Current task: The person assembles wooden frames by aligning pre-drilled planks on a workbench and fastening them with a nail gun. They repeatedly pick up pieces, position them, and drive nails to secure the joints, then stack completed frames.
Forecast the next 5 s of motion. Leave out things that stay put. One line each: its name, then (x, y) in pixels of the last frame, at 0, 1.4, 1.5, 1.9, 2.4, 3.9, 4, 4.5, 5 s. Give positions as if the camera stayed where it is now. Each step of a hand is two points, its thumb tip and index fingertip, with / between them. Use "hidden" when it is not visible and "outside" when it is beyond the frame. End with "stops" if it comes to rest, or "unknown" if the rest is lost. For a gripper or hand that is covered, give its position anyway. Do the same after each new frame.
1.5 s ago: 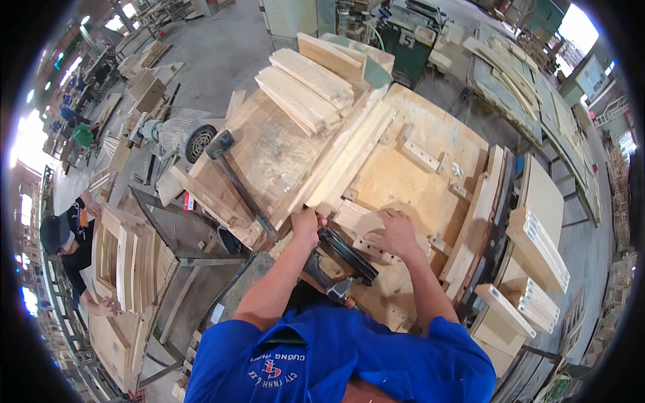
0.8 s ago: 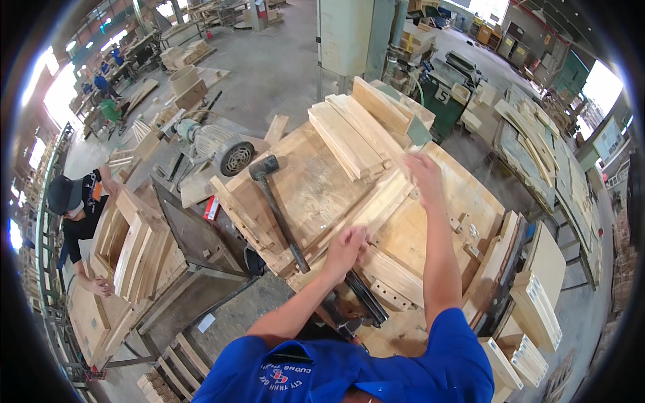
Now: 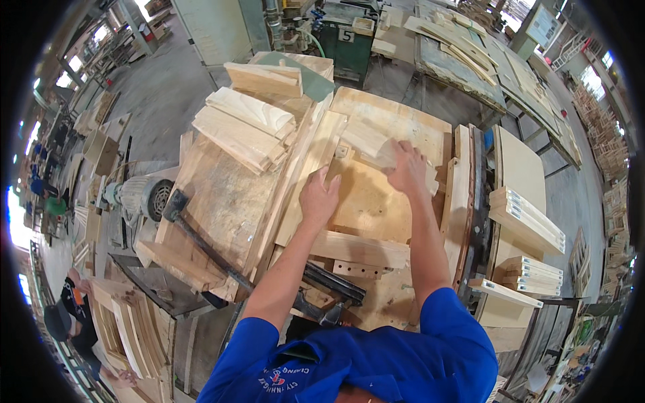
long curved wooden plank: (314, 169) (324, 156) (312, 156) (312, 179) stops
short tenoned wooden plank: (358, 250) (358, 250) (358, 250) (358, 250) (358, 250) (358, 250) (358, 250) (358, 250) (381, 249)
long mortised wooden plank: (506, 293) (506, 293) (506, 293) (506, 293) (481, 319) (429, 211) (432, 217) stops
left hand: (337, 176)/(326, 170) (326, 180)/(331, 161) (314, 182)/(316, 162) (453, 283)/(467, 260) (410, 328)/(426, 315) (426, 202)/(425, 205) (430, 206)/(429, 210) stops
right hand: (385, 172)/(392, 141) (368, 159)/(388, 145) (348, 204)/(356, 188) (457, 324)/(456, 315) (458, 324)/(463, 316) (396, 285)/(413, 265) (386, 291)/(401, 271) (360, 291)/(368, 271) (348, 276)/(363, 249)

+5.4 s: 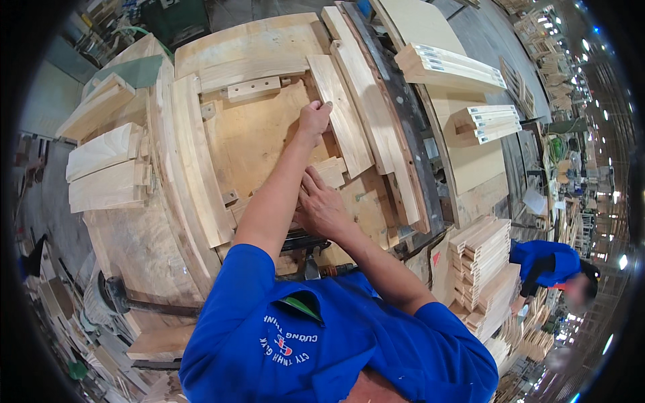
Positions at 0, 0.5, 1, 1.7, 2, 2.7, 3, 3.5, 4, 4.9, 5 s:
short tenoned wooden plank: (314, 177) (313, 178) (311, 179) (309, 179) (306, 181) (295, 190) hidden hidden hidden hidden hidden
left hand: (332, 101)/(334, 109) (329, 98)/(330, 104) (327, 99)/(328, 107) (327, 100)/(329, 107) (324, 99)/(327, 106) (311, 106)/(312, 118) (277, 156)/(274, 161) (269, 188)/(268, 180) (271, 188)/(270, 182) (288, 187)/(278, 181) (288, 189)/(278, 182)
right hand: (292, 214)/(293, 177) (291, 214)/(293, 175) (290, 215)/(291, 177) (289, 216)/(290, 177) (287, 216)/(289, 177) (284, 219)/(286, 177) (312, 220)/(289, 175) (309, 209)/(282, 171) stops

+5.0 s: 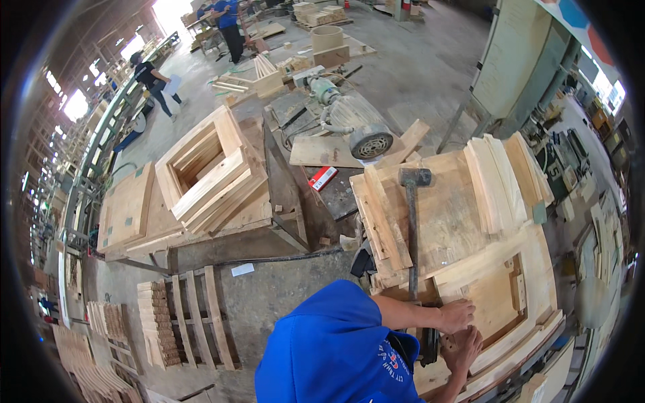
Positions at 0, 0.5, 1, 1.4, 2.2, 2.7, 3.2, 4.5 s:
pneumatic nail gun: (427, 343) (421, 340) (420, 360) (467, 390) (490, 376) (538, 333) (540, 325) (516, 300)
left hand: (462, 330)/(465, 322) (464, 317)/(465, 315) (464, 318)/(464, 318) (445, 378)/(438, 381) (467, 372)/(461, 376) (517, 334)/(512, 335) (519, 330)/(514, 329) (495, 309)/(485, 307)
right hand: (444, 346)/(474, 326) (399, 346)/(409, 341) (396, 365)/(415, 358) (473, 393)/(468, 386) (501, 377)/(492, 372) (551, 328)/(540, 330) (552, 319)/(541, 321) (525, 298)/(514, 297)

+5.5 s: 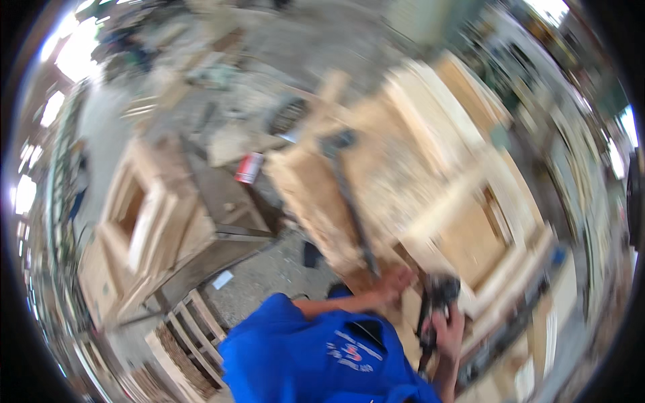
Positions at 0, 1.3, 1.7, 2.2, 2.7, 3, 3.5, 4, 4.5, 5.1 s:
pneumatic nail gun: (437, 307) (389, 294) (391, 301) stops
rectangular wooden frame: (472, 237) (472, 237) (485, 235) (532, 261) (526, 273) (511, 271) (488, 216) (451, 155) (407, 100) (247, 91)
rectangular wooden frame: hidden (132, 200) (132, 200) (132, 200) (132, 200) (132, 200) (132, 205) (149, 191) stops
left hand: (415, 273)/(410, 279) (401, 319)/(386, 319) (439, 318)/(427, 321) (504, 299)/(505, 292) (436, 353)/(472, 325) outside/(364, 391) (114, 229)/(98, 244) (124, 226)/(113, 233) (124, 226)/(116, 232) (122, 226)/(110, 232)
right hand: (435, 312)/(437, 300) (450, 283)/(462, 273) (473, 260)/(476, 270) (505, 292)/(494, 293) (579, 310)/(607, 310) (571, 294)/(609, 291) unknown

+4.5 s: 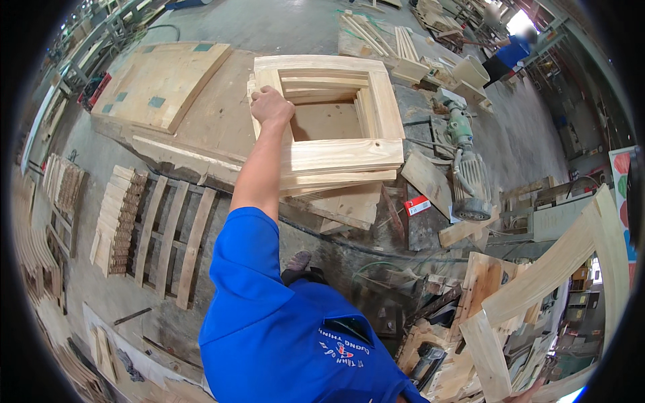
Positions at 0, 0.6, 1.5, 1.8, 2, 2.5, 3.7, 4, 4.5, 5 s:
rectangular wooden frame: (554, 312) (552, 270) (369, 110) (327, 113) (324, 115) (337, 112) stops
rectangular wooden frame: (328, 109) (326, 107) (156, 155) (148, 173) (154, 158) (174, 102) (494, 64) (502, 128) (471, 131) (469, 123)
left hand: (285, 103)/(264, 92) (286, 101)/(261, 83) (135, 193)/(125, 196) (135, 211)/(126, 215) (139, 195)/(127, 207) (162, 125)/(146, 153) (441, 73)/(434, 73) (392, 128)/(390, 116) (319, 132)/(318, 125) (299, 139)/(298, 133)
right hand: (544, 375)/(556, 400) (564, 345)/(582, 356) (430, 130)/(456, 107) (382, 120)/(406, 102) (381, 127)/(403, 106) (422, 197)/(431, 185) (554, 122)/(543, 111) (524, 167)/(519, 162) (495, 170)/(489, 166) (486, 148)/(480, 151)

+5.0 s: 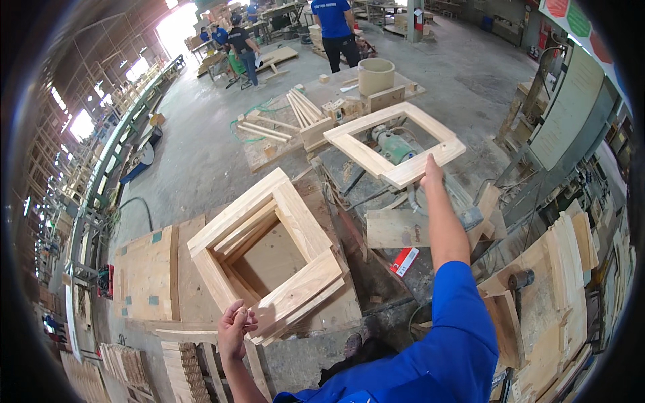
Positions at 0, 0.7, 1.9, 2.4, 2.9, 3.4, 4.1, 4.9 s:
short tenoned wooden plank: hidden hidden hidden hidden hidden hidden (564, 263) (546, 359)
left hand: (243, 309)/(244, 300) (267, 308)/(269, 294) outside outside/(512, 400) (547, 392)/(548, 382) (543, 370)/(550, 341) (518, 377)/(519, 364) (547, 355)/(546, 356)
right hand: (429, 150)/(428, 154) (420, 217)/(421, 220) unknown

